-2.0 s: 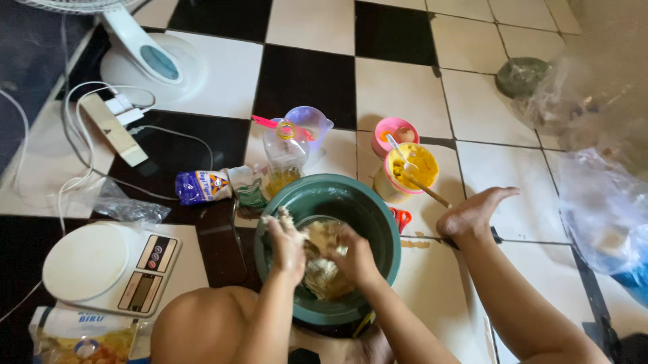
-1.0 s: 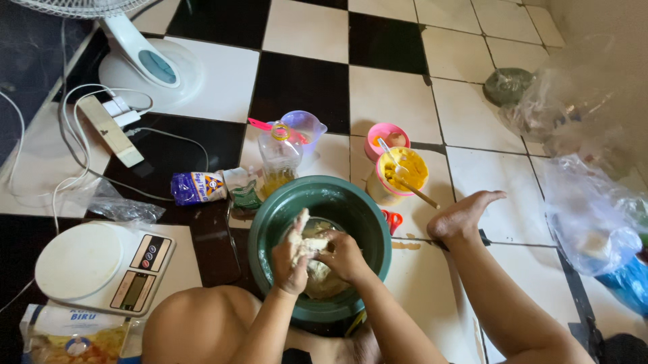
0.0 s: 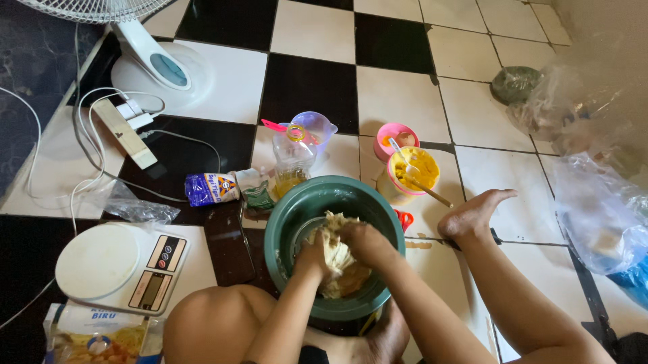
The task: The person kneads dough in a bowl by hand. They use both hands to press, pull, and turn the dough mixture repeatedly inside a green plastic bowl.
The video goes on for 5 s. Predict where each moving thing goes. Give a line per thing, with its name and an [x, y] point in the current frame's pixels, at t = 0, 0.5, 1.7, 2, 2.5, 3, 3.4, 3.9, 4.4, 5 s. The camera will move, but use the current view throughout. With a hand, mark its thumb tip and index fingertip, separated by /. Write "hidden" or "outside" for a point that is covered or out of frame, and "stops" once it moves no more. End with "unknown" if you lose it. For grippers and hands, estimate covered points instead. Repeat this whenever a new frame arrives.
pale yellow dough: [337, 257] [338, 255] [333, 253] [323, 253] [330, 253] [330, 252] [336, 253] [328, 257] [328, 252] [335, 257]
left hand: [333, 278]/[319, 234] [323, 242]/[318, 229] [325, 255]/[316, 223] [319, 286]/[303, 249] [301, 214]/[305, 230] [304, 219]/[308, 203] [315, 216]/[306, 215] [309, 223]/[302, 217] [301, 221]/[300, 213] [332, 241]/[299, 229]
right hand: [345, 238]/[340, 236] [350, 239]/[349, 228] [332, 243]/[341, 220] [322, 260]/[329, 230] [339, 246]/[334, 228] [340, 248]/[328, 234] [344, 231]/[337, 218] [341, 257]/[336, 254] [330, 254]/[330, 257] [363, 268]/[352, 234]

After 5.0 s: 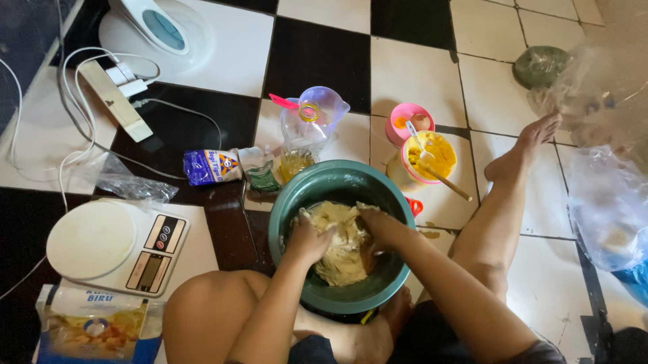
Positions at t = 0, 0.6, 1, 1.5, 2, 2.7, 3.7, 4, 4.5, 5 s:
left hand: [339, 227]/[304, 212] [328, 278]/[309, 230] [332, 273]/[315, 235] [340, 242]/[332, 235] [339, 227]/[322, 232] [351, 255]/[343, 250] [335, 223]/[345, 209] [288, 199]/[309, 207] [284, 194]/[302, 201] [324, 186]/[316, 192]
right hand: [369, 255]/[359, 219] [352, 266]/[355, 230] [344, 243]/[350, 221] [328, 272]/[346, 211] [350, 259]/[346, 257] [329, 249]/[337, 230] [366, 229]/[370, 217] [316, 236]/[326, 206] [327, 248]/[333, 249] [348, 225]/[359, 208]

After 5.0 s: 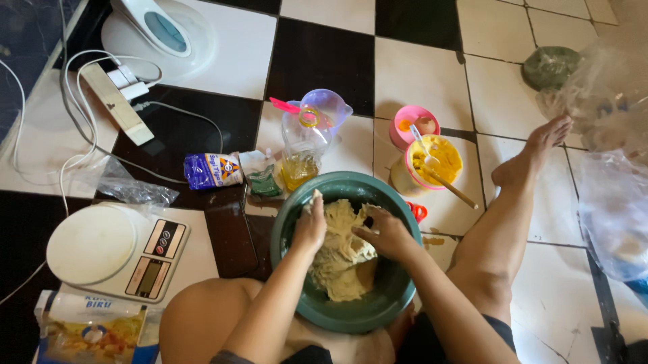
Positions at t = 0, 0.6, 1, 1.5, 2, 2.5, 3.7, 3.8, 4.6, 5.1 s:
pale yellow dough: [342, 251] [343, 259] [341, 268] [349, 289] [350, 292] [345, 273] [344, 272] [345, 283] [348, 304] [350, 303]
green plastic bowl: [345, 252] [344, 259] [346, 268] [351, 286] stops
left hand: [328, 195]/[320, 199] [325, 198]/[331, 227] [339, 214]/[325, 235] [346, 277]/[340, 277] [340, 290]/[335, 287] [344, 290]/[343, 260] [332, 302]/[333, 270] [339, 315]/[332, 276] [346, 266]/[349, 298] [327, 270]/[340, 275]
right hand: [353, 233]/[364, 215] [333, 241]/[344, 224] [355, 289]/[351, 289] [364, 287]/[367, 257] [364, 314]/[363, 281] [342, 285]/[344, 282] [339, 283]/[344, 275] [351, 308]/[350, 293] [344, 296]/[346, 268] [343, 281]/[340, 266]

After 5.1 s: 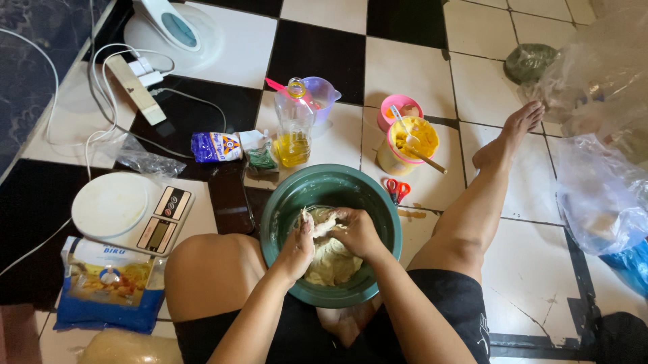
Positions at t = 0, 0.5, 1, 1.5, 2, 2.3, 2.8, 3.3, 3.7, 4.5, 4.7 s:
pale yellow dough: [330, 250] [326, 248] [331, 247] [328, 248] [332, 246] [327, 240] stops
left hand: [307, 213]/[322, 227] [297, 183]/[307, 177] [325, 197]/[310, 185] [322, 256]/[307, 212] [305, 232]/[307, 220] [316, 239]/[312, 224] [324, 192]/[321, 203] [304, 200]/[308, 190] [292, 199]/[317, 195] [286, 198]/[317, 182] [273, 173]/[302, 151]
right hand: [326, 235]/[324, 222] [315, 228]/[319, 224] [345, 223]/[350, 204] [336, 251]/[340, 222] [356, 235]/[355, 221] [334, 238]/[334, 222] [321, 241]/[326, 226] [316, 247]/[320, 224] [314, 240]/[319, 223] [335, 225]/[335, 225] [351, 212]/[352, 209]

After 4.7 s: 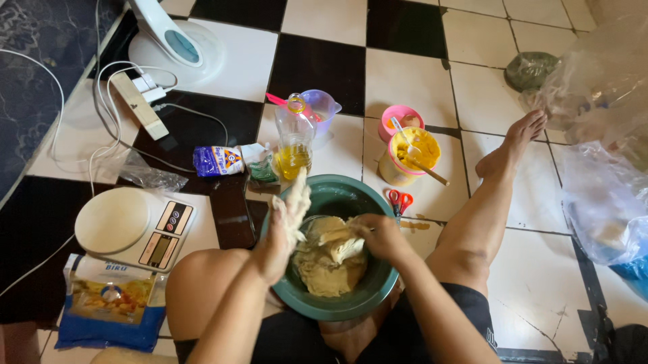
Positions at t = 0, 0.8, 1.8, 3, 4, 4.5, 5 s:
pale yellow dough: [329, 256] [335, 259] [337, 261] [329, 247] [329, 234] [329, 231] [331, 229]
left hand: [273, 195]/[302, 170] [319, 278]/[317, 233] [338, 272]/[315, 237] [321, 279]/[303, 251] [300, 212]/[305, 219] [308, 221]/[324, 223] [307, 206]/[310, 187]
right hand: [352, 227]/[353, 224] [353, 267]/[352, 252] [372, 241]/[351, 239] [336, 290]/[356, 247] [326, 258]/[346, 215] [336, 242]/[338, 233] [339, 257]/[326, 226]

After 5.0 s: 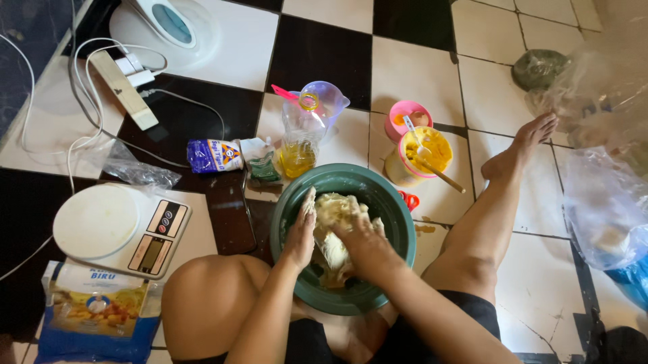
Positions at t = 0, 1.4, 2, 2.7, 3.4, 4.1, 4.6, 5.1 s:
pale yellow dough: [336, 235] [334, 230] [337, 229] [338, 226] [344, 241] [345, 230] [349, 227] [351, 237]
left hand: [313, 212]/[315, 189] [306, 204]/[301, 206] [310, 210]/[301, 202] [301, 206]/[300, 203] [309, 205]/[307, 207] [358, 255]/[347, 228] [342, 239]/[334, 233] [327, 203]/[311, 199]
right hand: [343, 262]/[330, 230] [318, 273]/[317, 274] [342, 251]/[334, 249] [314, 261]/[299, 245] [355, 268]/[342, 244] [357, 250]/[355, 206] [330, 253]/[332, 231] [363, 227]/[373, 208]

